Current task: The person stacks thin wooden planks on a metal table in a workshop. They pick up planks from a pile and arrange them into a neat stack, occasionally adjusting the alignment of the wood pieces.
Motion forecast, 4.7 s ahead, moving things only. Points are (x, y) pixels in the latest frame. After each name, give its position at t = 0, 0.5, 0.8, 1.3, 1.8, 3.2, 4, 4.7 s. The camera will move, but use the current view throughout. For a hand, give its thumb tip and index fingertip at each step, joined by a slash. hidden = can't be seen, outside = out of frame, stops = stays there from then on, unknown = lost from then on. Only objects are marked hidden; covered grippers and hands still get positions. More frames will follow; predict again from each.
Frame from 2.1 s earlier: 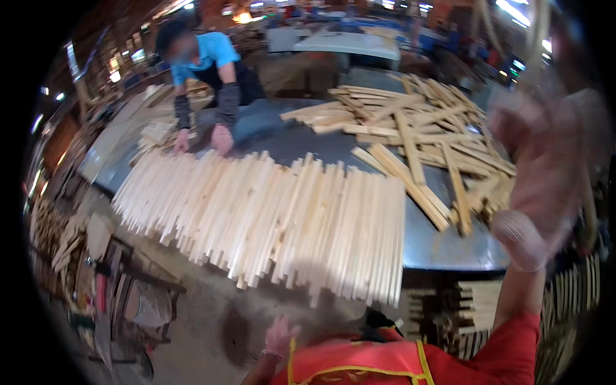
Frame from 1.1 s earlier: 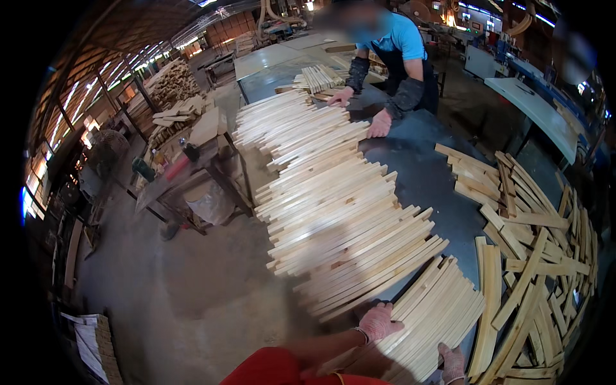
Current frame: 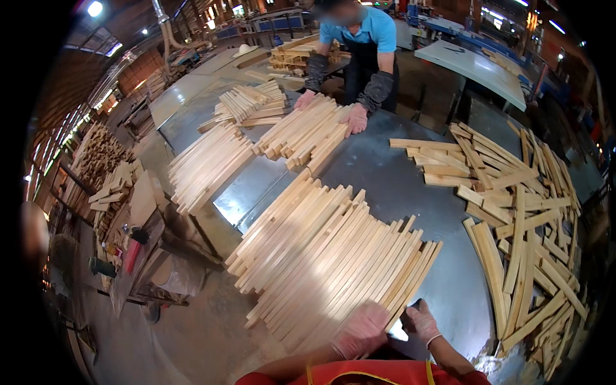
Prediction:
bundle of pale wooden planks: (356, 284) (356, 273) (322, 250) (285, 216) (278, 231) stops
thin wooden plank: (516, 239) (516, 239) (516, 239) (516, 239) (516, 239) (398, 232) (320, 238) (312, 249)
thin wooden plank: hidden hidden hidden hidden hidden hidden (370, 259) (316, 252)
thin wooden plank: hidden hidden hidden hidden hidden (421, 258) (433, 242) (437, 242)
left hand: (382, 329)/(381, 314) (388, 331)/(391, 316) (357, 312)/(363, 296) (294, 276)/(302, 261) (353, 307)/(366, 290) (312, 309)/(315, 303) (281, 289)/(280, 274) (332, 306)/(331, 282)
right hand: (405, 310)/(416, 301) (395, 297)/(403, 291) (357, 272)/(364, 269) (343, 247)/(350, 245) (507, 266)/(523, 271) (411, 251)/(416, 224) (370, 261)/(369, 259) (431, 256)/(446, 238)

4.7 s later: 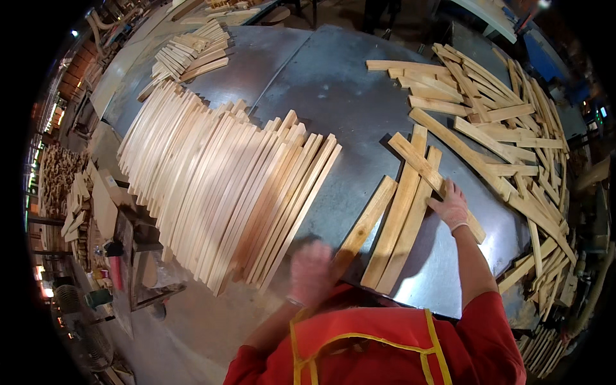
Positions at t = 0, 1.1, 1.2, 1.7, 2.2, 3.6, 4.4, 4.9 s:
thin wooden plank: (360, 231) (309, 215) (307, 218) (303, 218) hidden hidden hidden hidden
thin wooden plank: (436, 183) (334, 223) (333, 225) (312, 219) hidden hidden hidden hidden
thin wooden plank: (399, 207) (399, 207) (399, 207) (399, 207) (368, 211) (364, 198) (313, 191) (234, 195)
thin wooden plank: (414, 219) (414, 219) (414, 219) (414, 219) (378, 226) (321, 225) hidden hidden
thin wooden plank: (460, 152) (460, 152) (460, 152) (460, 152) (460, 152) (407, 196) (338, 221) (326, 222)
thin wooden plank: hidden hidden hidden (479, 201) (479, 201) (479, 201) (479, 201) (384, 129)
left hand: (332, 272)/(325, 247) (310, 268)/(314, 249) (299, 265)/(304, 249) (328, 266)/(319, 242) (353, 247)/(340, 223) (357, 268)/(352, 248) (275, 258)/(275, 237) (252, 245)/(244, 227)
right hand: (430, 198)/(444, 176) (323, 231)/(338, 217) (326, 232)/(340, 217) (350, 222)/(361, 196) (371, 229)/(378, 214) (400, 228)/(414, 209) (322, 248)/(343, 230) (434, 166)/(446, 146)

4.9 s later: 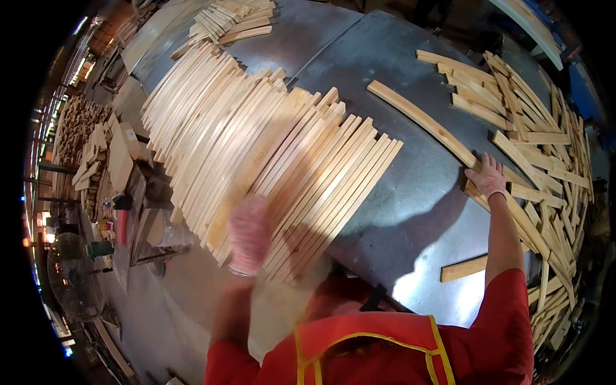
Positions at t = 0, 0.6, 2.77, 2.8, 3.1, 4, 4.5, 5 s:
thin wooden plank: (428, 125) (398, 124) (395, 217) (395, 219) (396, 167) hidden hidden hidden
thin wooden plank: hidden hidden (547, 255) (547, 255) (547, 255) (494, 219) (357, 212) (358, 208)
left hand: (270, 219)/(265, 199) (274, 286)/(268, 277) (223, 205)/(215, 193) (223, 204)/(215, 192) (308, 227)/(305, 202) (229, 196)/(221, 168) (286, 260)/(282, 239) (322, 252)/(319, 241)
right hand: (468, 174)/(483, 157) (399, 226)/(407, 221) (374, 272)/(379, 255) (374, 271)/(377, 255) (409, 266)/(411, 245) (486, 215)/(493, 199) (369, 202)/(372, 202) (395, 141)/(396, 126)

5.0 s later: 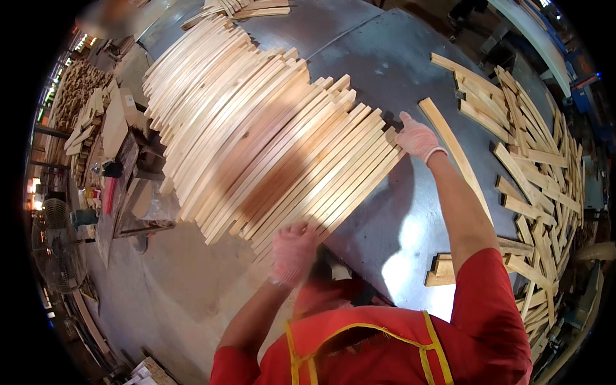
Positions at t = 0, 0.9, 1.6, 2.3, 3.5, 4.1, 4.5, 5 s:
thin wooden plank: (460, 159) (460, 159) (460, 159) (458, 160) (354, 194) (363, 193) (363, 193) hidden
thin wooden plank: hidden hidden hidden hidden (448, 245) (448, 245) (448, 245) (413, 209)
thin wooden plank: hidden hidden hidden hidden hidden (544, 244) (517, 205) (491, 226)
left hand: (315, 239)/(313, 227) (238, 169)/(233, 132) (304, 236)/(300, 218) (259, 269)/(250, 257) (238, 197)/(236, 170) (279, 228)/(264, 190) (388, 285)/(403, 260) (370, 263)/(369, 256)
right hand: (400, 136)/(402, 122) (389, 177)/(393, 162) (396, 117)/(402, 106) (468, 209)/(480, 197) (352, 207)/(362, 189) (450, 243)/(460, 232) (508, 233)/(527, 212) (471, 252)/(471, 231)

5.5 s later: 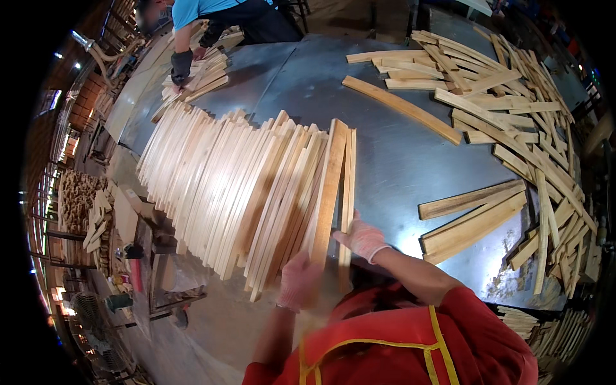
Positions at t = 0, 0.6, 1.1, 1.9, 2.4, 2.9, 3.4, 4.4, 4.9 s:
thin wooden plank: (326, 197) (256, 166) (233, 184) stops
thin wooden plank: (404, 107) (399, 102) (397, 130) (327, 210) hidden hidden hidden hidden hidden
thin wooden plank: (347, 207) (327, 203) (327, 203) hidden hidden hidden hidden hidden hidden
thin wooden plank: (472, 198) (472, 198) (472, 198) (472, 198) (465, 191) (339, 180) (327, 206) hidden hidden
thin wooden plank: hidden hidden hidden (532, 233) (529, 218) (442, 219) (336, 216) hidden hidden
thin wooden plank: hidden hidden hidden (488, 134) (488, 134) (488, 134) (488, 134) (448, 187) (366, 204)
thin wooden plank: hidden hidden hidden hidden hidden hidden (556, 225) (556, 225) (506, 261)
left hand: (319, 263)/(318, 259) (244, 236)/(236, 222) (285, 222)/(271, 200) (357, 236)/(357, 211) (412, 230)/(410, 221) (306, 259)/(301, 244) (277, 254)/(253, 226) (448, 234)/(449, 228) (337, 266)/(330, 253)
right hand: (336, 236)/(357, 216) (430, 145)/(437, 126) (417, 167)/(419, 158) (517, 227)/(529, 213) (528, 234)/(532, 218) (448, 189)/(447, 195) (366, 212)/(367, 200) (466, 225)/(456, 222) (507, 254)/(516, 252)

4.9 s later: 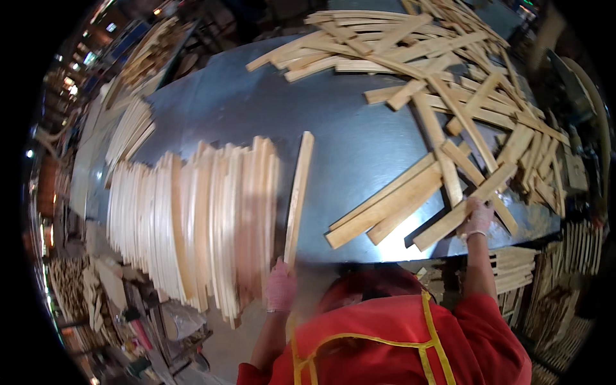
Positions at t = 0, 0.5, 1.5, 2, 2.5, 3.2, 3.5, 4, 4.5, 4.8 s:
thin wooden plank: (297, 202) (269, 204) (258, 217) hidden hidden hidden hidden hidden hidden hidden
thin wooden plank: (466, 207) (310, 211) (274, 220) (274, 220) hidden hidden hidden hidden hidden hidden
thin wooden plank: (382, 195) (382, 195) (382, 195) (360, 205) (277, 212) (278, 218) hidden hidden hidden hidden
thin wooden plank: hidden hidden (414, 129) (414, 153) (290, 211) (288, 220) (288, 220) (288, 220) hidden hidden
thin wooden plank: hidden hidden (370, 203) (370, 203) (370, 203) (352, 192) (329, 200) (314, 210) (266, 201) (259, 224)
thin wooden plank: hidden hidden (446, 173) (446, 173) (446, 173) (423, 174) (343, 198) (331, 207) (289, 213) (289, 213)
left hand: (293, 269)/(283, 259) (276, 279)/(272, 282) (354, 253)/(344, 220) (326, 269)/(324, 250) (304, 286)/(289, 267) (344, 257)/(345, 244) (337, 272)/(330, 262) (330, 263)/(324, 249) (266, 276)/(262, 271) (248, 288)/(235, 272)
right hand: (469, 198)/(479, 192) (312, 209)/(319, 193) (451, 173)/(457, 152) (409, 179)/(404, 172) (294, 256)/(296, 236) (418, 180)/(416, 180) (330, 224)/(343, 211) (329, 225)/(331, 222) (302, 232)/(301, 214) (431, 191)/(418, 172)

